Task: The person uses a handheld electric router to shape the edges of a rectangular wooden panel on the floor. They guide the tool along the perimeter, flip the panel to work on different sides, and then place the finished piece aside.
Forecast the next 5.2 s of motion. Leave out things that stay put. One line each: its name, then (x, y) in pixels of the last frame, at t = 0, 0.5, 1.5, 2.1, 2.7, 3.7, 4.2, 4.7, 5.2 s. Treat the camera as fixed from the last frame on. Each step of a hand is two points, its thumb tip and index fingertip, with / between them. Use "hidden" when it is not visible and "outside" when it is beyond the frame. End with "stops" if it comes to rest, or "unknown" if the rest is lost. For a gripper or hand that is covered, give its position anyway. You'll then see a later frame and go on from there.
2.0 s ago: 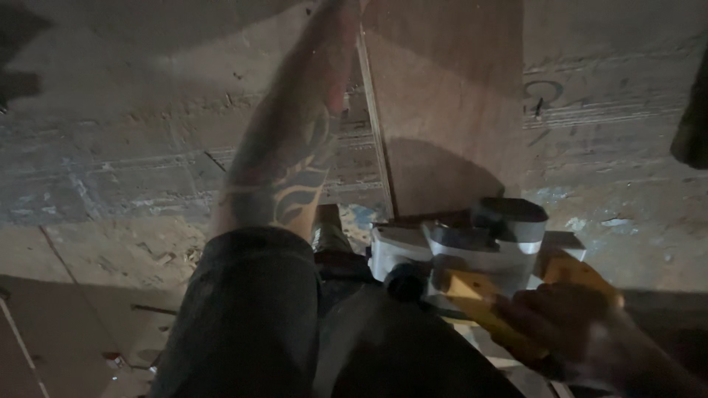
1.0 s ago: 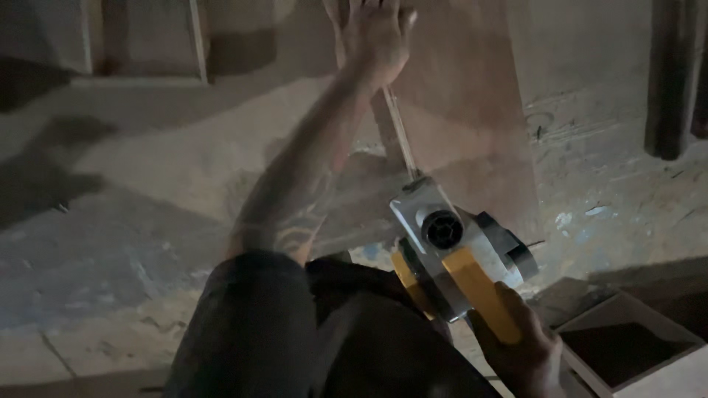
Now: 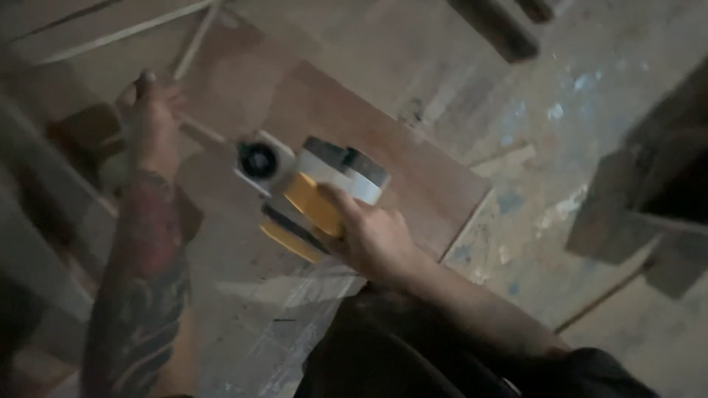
grey and yellow electric planer: (312, 197) (552, 342) (464, 296) (427, 268) (284, 192) (479, 307) (425, 262) (293, 187) (454, 279)
rectangular wooden panel: (326, 133) (337, 148) (334, 145) (339, 148) (328, 132) (343, 153) (338, 149) (336, 116) (332, 138)
left hand: (146, 75)/(144, 83) (205, 104)/(174, 67) (200, 83)/(170, 68) (219, 81)/(182, 73) (200, 68)/(169, 58) (215, 79)/(172, 57) (232, 81)/(197, 68) (223, 75)/(199, 54) (210, 80)/(168, 51)
right hand: (329, 234)/(328, 185) (571, 388)/(603, 362) (483, 353)/(499, 317) (457, 324)/(458, 280) (310, 248)/(302, 192) (505, 370)/(515, 331) (454, 323)/(454, 283) (320, 225)/(313, 185) (479, 338)/(492, 296)

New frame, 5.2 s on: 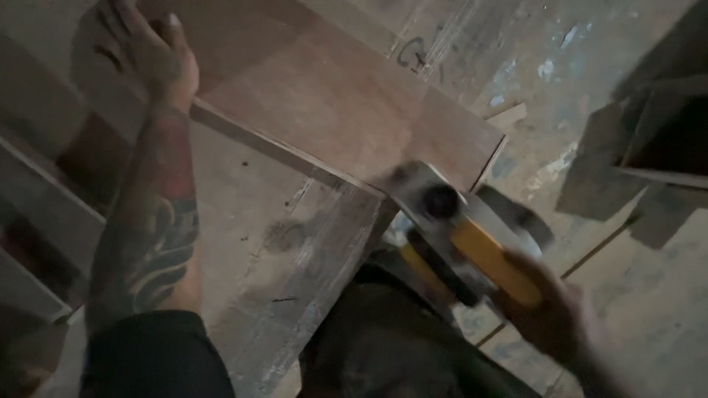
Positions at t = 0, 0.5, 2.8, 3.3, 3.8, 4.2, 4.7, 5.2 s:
grey and yellow electric planer: (465, 238) (478, 273) (453, 233) (328, 156) (506, 214) (558, 333) (538, 290) (520, 262)
rectangular wooden panel: (321, 94) (326, 101) (331, 101) (326, 78) (305, 93) (310, 90) (314, 104) (321, 95)
left hand: (172, 26)/outside (167, 21)/outside (205, 34)/(180, 28) (180, 13)/outside (234, 66)/(185, 20) (384, 232)/(386, 189) (419, 207)/(442, 180) (328, 100)/(293, 50)
right hand: (494, 297)/(507, 252) (502, 333)/(517, 293) (486, 299)/(496, 248) (357, 208)/(357, 152) (548, 251)/(574, 214) (592, 345)/(614, 345) (560, 303)/(578, 293) (537, 308)/(563, 282)

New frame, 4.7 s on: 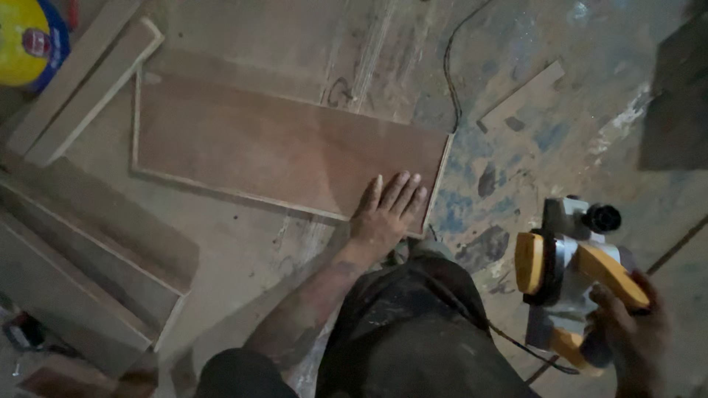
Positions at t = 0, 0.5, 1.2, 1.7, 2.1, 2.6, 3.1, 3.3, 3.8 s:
grey and yellow electric planer: (575, 276) (516, 254) (473, 237) (475, 212) (475, 178) (472, 151) (481, 145) (595, 153) (667, 176)
left hand: (409, 216)/(422, 187) (304, 145)/(262, 117) (287, 138)/(242, 115) (287, 141)/(241, 116) (289, 142)/(242, 119) (283, 146)/(238, 124) (284, 151)/(238, 128) (283, 140)/(241, 124) (449, 165)/(446, 125)
right hand: (601, 289)/(629, 275) (538, 302)/(569, 269) (477, 290)/(506, 268) (486, 261)/(512, 239) (488, 228)/(513, 198) (488, 212)/(508, 172) (530, 204)/(535, 156) (661, 188)/(691, 138) (707, 189)/outside

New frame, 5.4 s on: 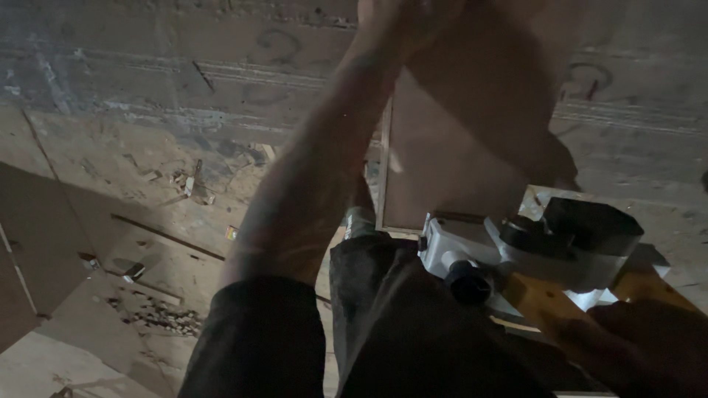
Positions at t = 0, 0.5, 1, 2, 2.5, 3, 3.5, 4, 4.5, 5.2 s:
grey and yellow electric planer: (531, 265) (495, 257) (462, 257) (400, 240) (389, 208) (396, 149) (411, 53) outside hidden outside
rectangular wooden panel: hidden hidden (496, 89) (491, 73) (499, 35) outside outside outside (477, 8) (477, 8)
right hand: (581, 371)/(566, 333) (540, 355)/(530, 309) (493, 334)/(501, 314) (396, 329)/(426, 282) (374, 281)/(410, 255) (365, 231)/(407, 212) (368, 162)/(425, 136) (405, 7)/outside outside (669, 230)/outside

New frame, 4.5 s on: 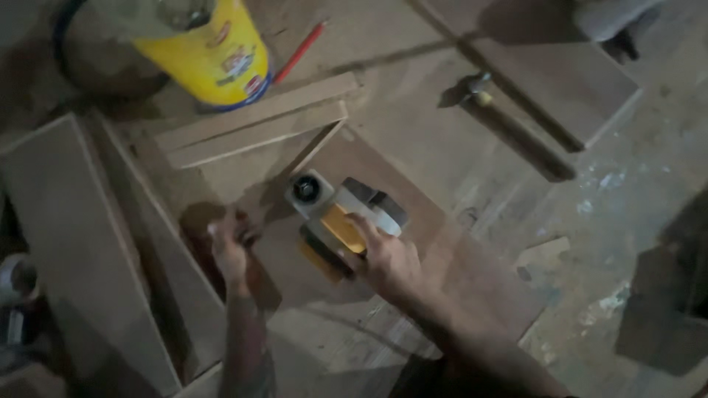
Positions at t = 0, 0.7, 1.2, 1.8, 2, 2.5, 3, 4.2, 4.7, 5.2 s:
grey and yellow electric planer: (345, 221) (592, 220) (555, 153) (545, 187) (545, 187) (545, 187) (545, 187) (593, 280) (571, 296) (551, 316)
rectangular wooden panel: (404, 238) (404, 238) (404, 238) (416, 230) (418, 236) (414, 233) (418, 228) (405, 217) (416, 220) (415, 214)
left hand: (214, 225)/(238, 208) (366, 309)/(338, 286) (434, 353)/(409, 347) (462, 328)/(461, 320) (470, 333)/(465, 325) (485, 300)/(482, 293) (459, 349)/(458, 334) (396, 255)/(362, 238) (422, 255)/(361, 229) (424, 252)/(365, 228)
right hand: (345, 251)/(353, 215) (580, 221)/(587, 196) (481, 150)/(492, 128) (538, 242)/(530, 233) (509, 279)/(501, 274) (501, 284)/(492, 271) (558, 166)/(554, 151) (664, 263)/(618, 246) (652, 284)/(609, 278) (636, 327)/(588, 310)

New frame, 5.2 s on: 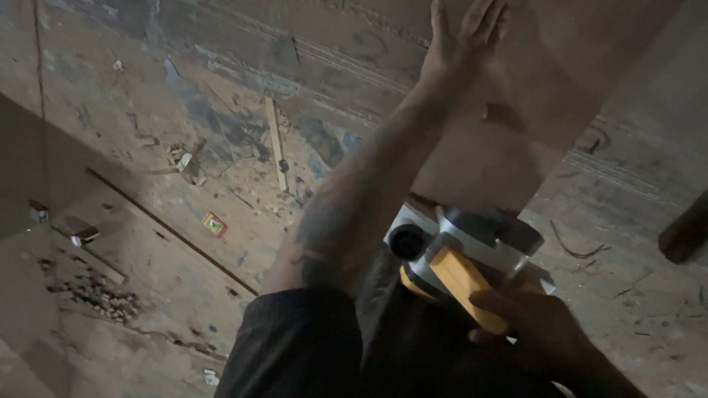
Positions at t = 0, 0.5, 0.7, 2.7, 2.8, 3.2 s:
grey and yellow electric planer: (465, 260) (426, 243) (430, 239) (696, 140) stops
rectangular wooden panel: (531, 88) (545, 64) (555, 51) (485, 18) (495, 26) (408, 81)
left hand: (481, 115)/(505, 14) (476, 118)/(505, 15) (469, 119)/(494, 7) (321, 140)/(336, 141) (309, 144)/(324, 145) (279, 168)/(291, 170)
right hand: (477, 340)/(473, 298) (436, 316)/(441, 273) (440, 309)/(448, 269) unknown

